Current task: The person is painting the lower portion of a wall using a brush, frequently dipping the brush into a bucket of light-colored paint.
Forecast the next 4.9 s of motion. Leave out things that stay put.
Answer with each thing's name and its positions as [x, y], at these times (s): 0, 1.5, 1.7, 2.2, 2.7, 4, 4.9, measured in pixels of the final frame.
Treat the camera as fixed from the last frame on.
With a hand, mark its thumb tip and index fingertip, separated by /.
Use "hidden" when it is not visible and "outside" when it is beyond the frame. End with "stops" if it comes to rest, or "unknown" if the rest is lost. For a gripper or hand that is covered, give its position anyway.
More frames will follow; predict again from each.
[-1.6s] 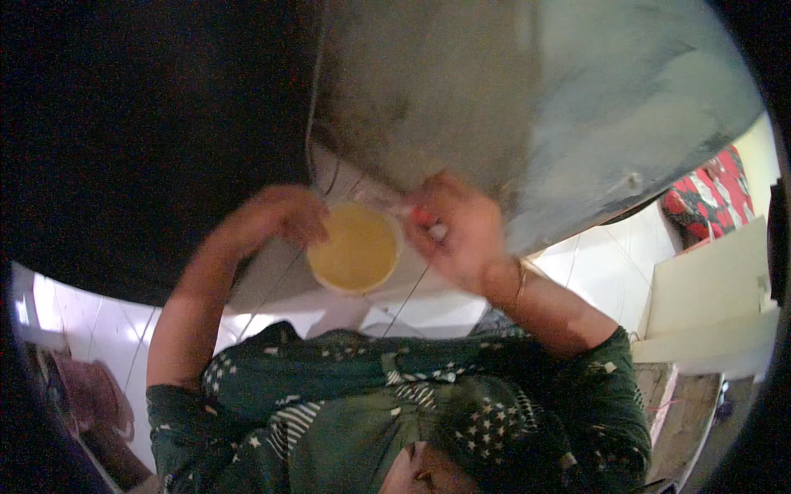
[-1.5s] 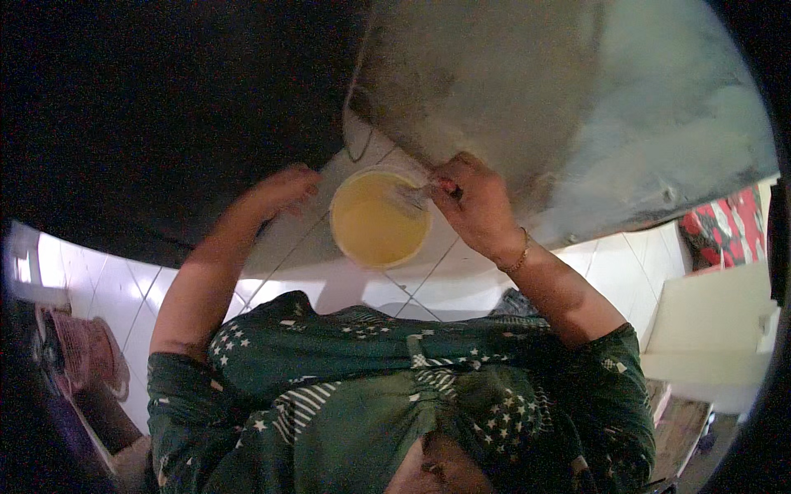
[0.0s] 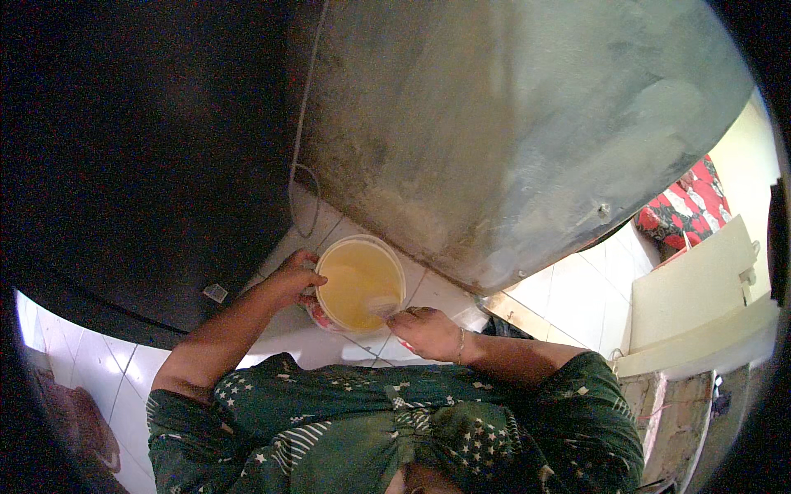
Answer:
paintbrush with red and white handle: [391, 314] [591, 167] [699, 69] [588, 171] [592, 116] hidden hidden
left hand: [324, 283]/[318, 263] [309, 294]/[309, 280] [307, 295]/[310, 282] [309, 295]/[311, 280] [307, 294]/[310, 284] [311, 292]/[311, 277] [322, 300]/[319, 291]
right hand: [407, 339]/[387, 322] [590, 184]/[593, 166] [693, 99]/[694, 72] [581, 176]/[582, 165] [598, 156]/[586, 133] unknown

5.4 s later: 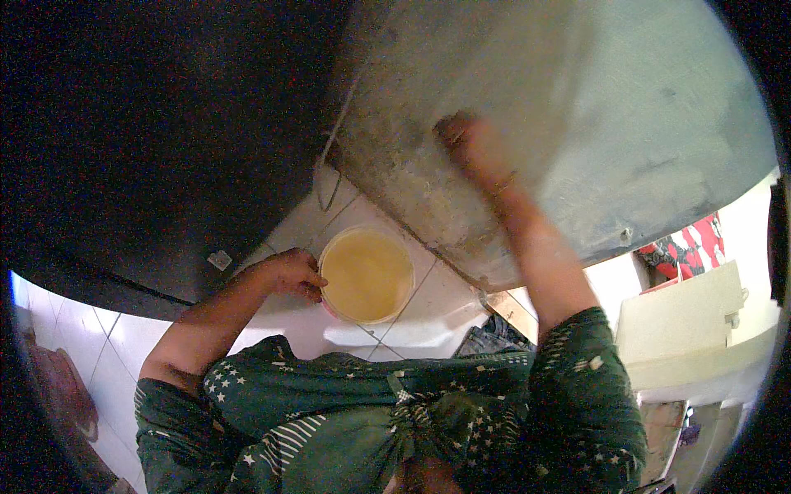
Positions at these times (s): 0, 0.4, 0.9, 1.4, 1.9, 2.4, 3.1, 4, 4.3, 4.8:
paintbrush with red and white handle: [452, 133] [393, 175] [392, 158] [391, 142] outside [481, 19] [512, 58] [523, 6] outside outside
plastic bucket of yellow paint: [366, 275] [365, 276] [361, 276] [353, 270] [350, 270] [356, 273] [369, 271] stops
left hand: [325, 283]/[323, 285] [323, 286]/[324, 284] [325, 283]/[325, 287] [313, 275]/[313, 282] [313, 275]/[312, 279] [327, 280]/[323, 282] [335, 277]/[333, 280] stops
right hand: [444, 130]/[445, 130] [396, 169]/[395, 167] outside [396, 141]/[397, 137] [430, 16]/[436, 8] outside [520, 50]/[512, 43] unknown

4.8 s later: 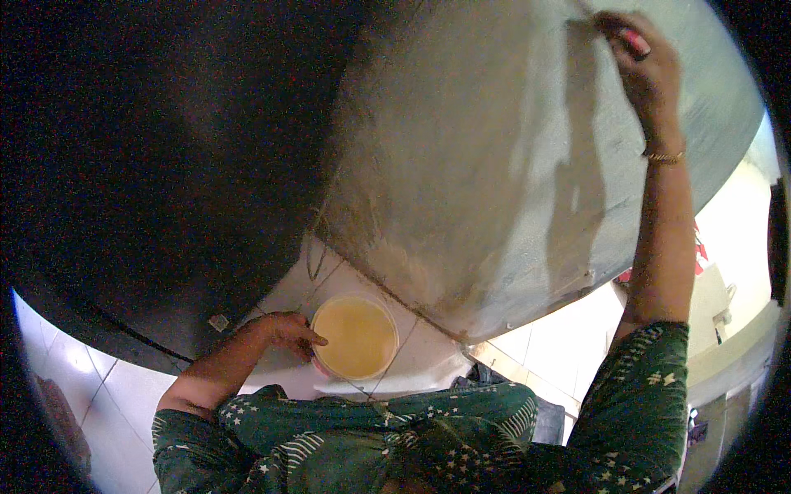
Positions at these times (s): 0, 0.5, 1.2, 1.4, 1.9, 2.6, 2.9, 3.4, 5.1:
paintbrush with red and white handle: [612, 28] [426, 268] [473, 242] [436, 297] [427, 315] [409, 301] [467, 280] [470, 265] hidden
plastic bucket of yellow paint: [353, 337] [352, 334] [348, 335] [351, 334] [337, 335] [340, 345] [307, 340] [293, 325] [291, 339]
left hand: [322, 342]/[318, 350] [315, 344]/[312, 347] [307, 347]/[304, 348] [310, 342]/[306, 341] [290, 333]/[288, 334] [281, 328]/[288, 330] [256, 293]/[268, 308] [254, 294]/[258, 310] [227, 299]/[220, 298]
right hand: [598, 42]/[586, 26] [421, 288]/[417, 284] [460, 276]/[455, 264] [435, 315]/[433, 308] [429, 319]/[427, 309] [408, 320]/[404, 308] [446, 314]/[443, 295] [475, 278]/[465, 260] [758, 183]/[764, 173]

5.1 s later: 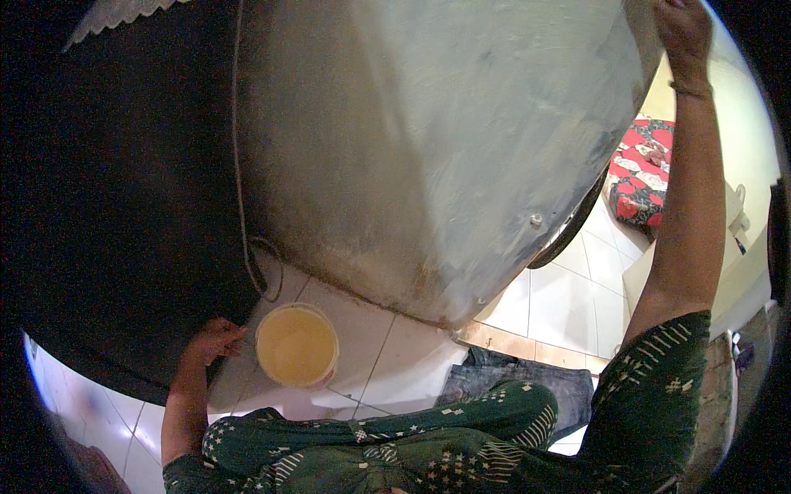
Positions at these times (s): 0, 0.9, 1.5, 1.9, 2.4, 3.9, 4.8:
paintbrush with red and white handle: hidden [464, 147] outside outside hidden hidden [350, 100]
left hand: [245, 330]/[241, 334] [239, 331]/[237, 337] [244, 321]/[241, 324] [226, 324]/[225, 328] [239, 316]/[239, 321] [253, 292]/[249, 307] [289, 225]/[287, 243]
right hand: outside [469, 190]/[459, 183] outside outside unknown

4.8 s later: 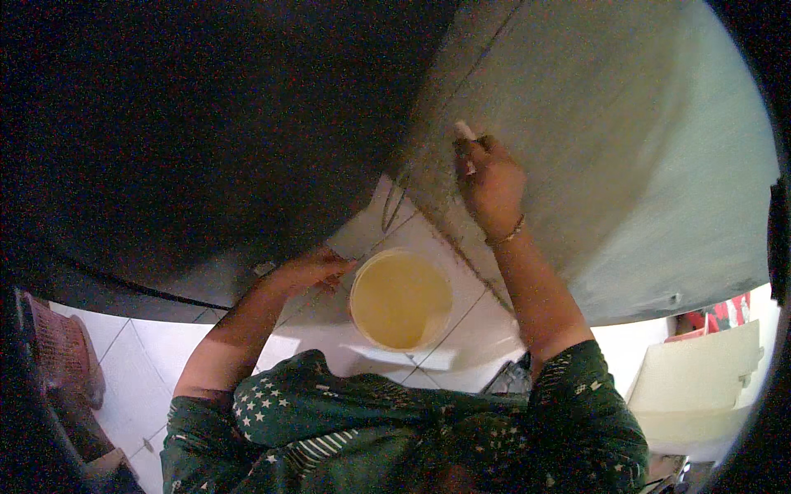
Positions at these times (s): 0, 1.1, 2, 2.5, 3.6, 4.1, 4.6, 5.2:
paintbrush with red and white handle: [467, 142] [398, 305] [399, 265] [443, 323] hidden hidden [526, 16] [511, 78]
grey-white electrical cable: [392, 188] [363, 183] [298, 128] [282, 132] [258, 119] [256, 114] [207, 87] [230, 88]
left hand: [353, 267]/[343, 277] [358, 216]/[359, 215] [301, 133]/[298, 125] [281, 139]/[271, 122] [272, 117]/[273, 116] [262, 123]/[263, 122] [215, 100]/[212, 105] [238, 100]/[238, 97]
right hand: [455, 166]/[456, 156] [390, 327]/[386, 316] [401, 269]/[393, 262] [455, 351]/[446, 335] outside [523, 50]/[521, 48] [526, 31]/[518, 22] outside

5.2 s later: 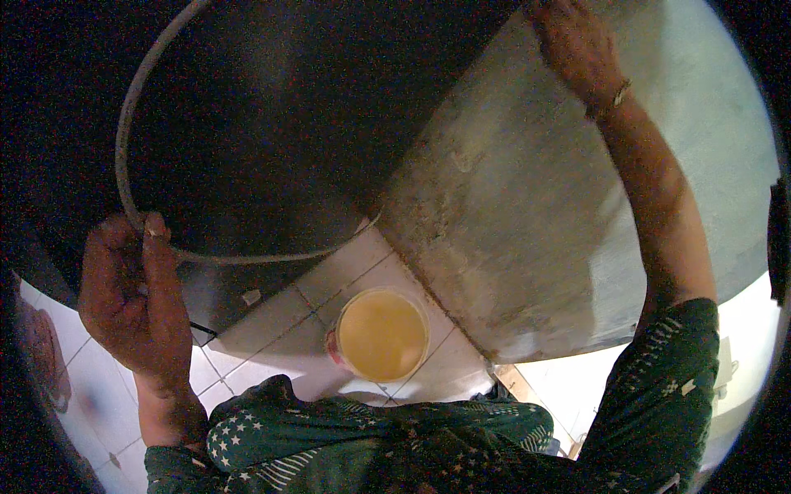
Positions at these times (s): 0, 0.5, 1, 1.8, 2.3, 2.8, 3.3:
paintbrush with red and white handle: [479, 120] [457, 151] [485, 138] [539, 116] [488, 180] hidden hidden
grey-white electrical cable: [136, 222] [134, 235] [132, 228] [150, 203] [156, 207] [133, 188] [104, 232]
left hand: [150, 227]/[149, 223] [143, 240]/[137, 240] [148, 238]/[146, 231] [166, 216]/[160, 205] [168, 210]/[161, 195] [163, 216]/[148, 195] [124, 241]/[125, 214]
right hand: [541, 25]/[537, 18] [444, 188]/[440, 177] [572, 13]/outside [535, 101]/[532, 95] [472, 204]/[472, 195] [571, 38]/[573, 38] [530, 13]/[535, 3]

